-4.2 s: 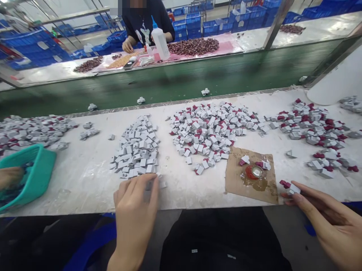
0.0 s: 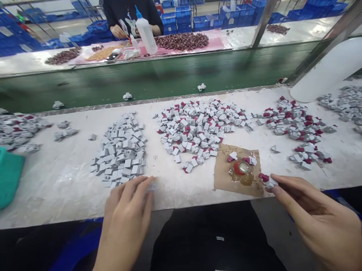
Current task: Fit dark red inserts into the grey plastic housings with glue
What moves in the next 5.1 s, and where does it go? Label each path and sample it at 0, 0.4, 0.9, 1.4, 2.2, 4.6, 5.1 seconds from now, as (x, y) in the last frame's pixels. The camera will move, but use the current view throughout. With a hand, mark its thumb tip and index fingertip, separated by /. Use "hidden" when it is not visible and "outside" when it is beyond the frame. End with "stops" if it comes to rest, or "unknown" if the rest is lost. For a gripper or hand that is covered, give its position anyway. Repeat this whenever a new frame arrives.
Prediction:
dark red and grey insert: (268, 181) (265, 179) (259, 171) (253, 169) (271, 170) (199, 90) (199, 90)
dark red and grey insert: (283, 81) (283, 81) (283, 81) (283, 81) (283, 81) hidden (260, 167)
grey plastic housing: (150, 185) (187, 185) (201, 189) (207, 188) (249, 170) (197, 91) (197, 91)
grey plastic housing: hidden hidden hidden hidden hidden (136, 193) (187, 190)
left hand: (150, 192)/(154, 180) (187, 182)/(187, 183) (200, 195)/(204, 187) (207, 193)/(212, 189) (256, 172)/(256, 169) (131, 207)/(138, 191) (185, 198)/(181, 190)
right hand: (273, 188)/(274, 180) (268, 182)/(269, 176) (262, 177)/(259, 170) (258, 175)/(254, 168) (271, 171)/(269, 165) unknown

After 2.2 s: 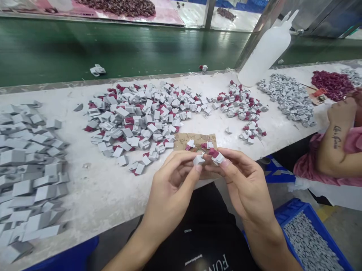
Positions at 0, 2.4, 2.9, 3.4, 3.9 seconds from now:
dark red and grey insert: (217, 157) outside stops
dark red and grey insert: (204, 68) hidden (209, 156) (204, 157) (204, 159)
grey plastic housing: (199, 160) outside stops
grey plastic housing: hidden (25, 239) (124, 204) (171, 170) (193, 159)
left hand: (205, 161)/(207, 157) (36, 260)/(48, 229) (131, 213)/(126, 203) (176, 171)/(177, 167) (201, 160)/(201, 156)

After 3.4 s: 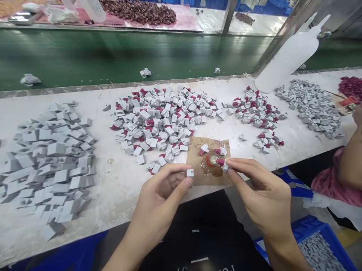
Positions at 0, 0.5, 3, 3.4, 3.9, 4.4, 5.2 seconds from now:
dark red and grey insert: (222, 163) (224, 166) (150, 76) stops
dark red and grey insert: (217, 72) (217, 72) (245, 169) (231, 170) (231, 169) (225, 165) (230, 165)
grey plastic housing: (190, 173) (212, 164) (146, 76) stops
grey plastic housing: hidden hidden (80, 209) (149, 190) (158, 183) (164, 187) (205, 163)
left hand: (192, 174)/(192, 169) (217, 166)/(218, 161) (89, 212)/(84, 205) (150, 191)/(157, 184) (156, 177)/(160, 174) (165, 196)/(166, 179) (212, 165)/(208, 159)
right hand: (229, 167)/(224, 163) (225, 169)/(224, 162) (245, 172)/(246, 165) (233, 174)/(233, 165) (232, 172)/(232, 164) (229, 169)/(223, 164) (230, 164)/(229, 157)

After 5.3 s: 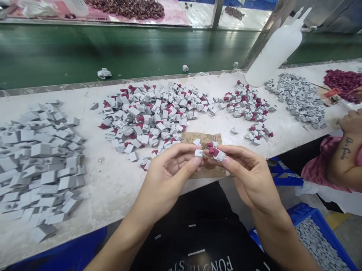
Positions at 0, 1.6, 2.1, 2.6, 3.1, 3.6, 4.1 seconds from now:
dark red and grey insert: (217, 154) hidden (134, 60) stops
dark red and grey insert: (186, 69) hidden hidden (230, 157) (214, 155) (219, 151) (216, 153)
grey plastic housing: (199, 154) hidden (131, 61) stops
grey plastic housing: hidden hidden hidden (109, 176) (172, 169) (198, 153) (207, 152)
left hand: (205, 156)/(202, 151) (173, 65)/(170, 59) (60, 188)/(56, 183) (113, 174)/(117, 169) (177, 172)/(174, 170) (202, 158)/(202, 152) (213, 156)/(217, 154)

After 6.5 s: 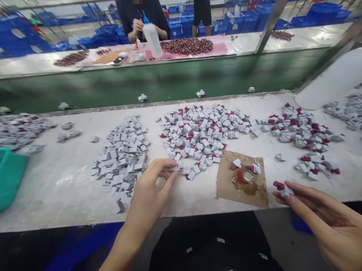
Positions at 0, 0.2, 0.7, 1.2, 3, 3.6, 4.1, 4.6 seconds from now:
dark red and grey insert: (283, 189) (278, 190) (265, 180) (267, 181) hidden (210, 92) stops
dark red and grey insert: (251, 90) (251, 90) (251, 90) (251, 90) (248, 107) (260, 137) (278, 179) (262, 179)
grey plastic housing: (176, 167) (182, 173) (189, 179) (197, 185) hidden (207, 93) stops
grey plastic housing: hidden hidden hidden hidden hidden hidden (146, 150) (184, 173)
left hand: (174, 170)/(175, 167) (178, 176)/(181, 175) (180, 192)/(186, 184) (192, 188)/(189, 181) (232, 85)/(224, 86) (118, 157)/(114, 150) (154, 149)/(144, 153) (198, 179)/(190, 171)
right hand: (284, 194)/(289, 186) (278, 193)/(280, 184) (265, 186)/(262, 176) (264, 184)/(263, 175) (244, 110)/(247, 107) unknown

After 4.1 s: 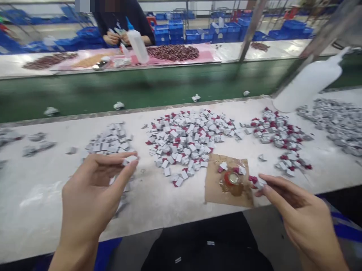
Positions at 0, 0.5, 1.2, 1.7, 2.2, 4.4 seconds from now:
dark red and grey insert: (257, 181) (242, 182) (252, 182) (227, 161) (200, 97) (185, 104)
dark red and grey insert: (246, 93) (246, 93) (246, 93) (246, 93) (215, 92) (247, 186)
grey plastic housing: (131, 160) (173, 180) (240, 179) (219, 161) hidden (183, 104)
left hand: (137, 159)/(126, 163) (185, 186)/(177, 178) (249, 184)/(250, 180) (228, 163)/(229, 159) (202, 97)/(200, 95) (137, 180)/(140, 177)
right hand: (259, 185)/(258, 178) (245, 185)/(241, 179) (255, 185)/(252, 176) (232, 159)/(226, 150) (207, 87)/(210, 86) (252, 190)/(250, 185)

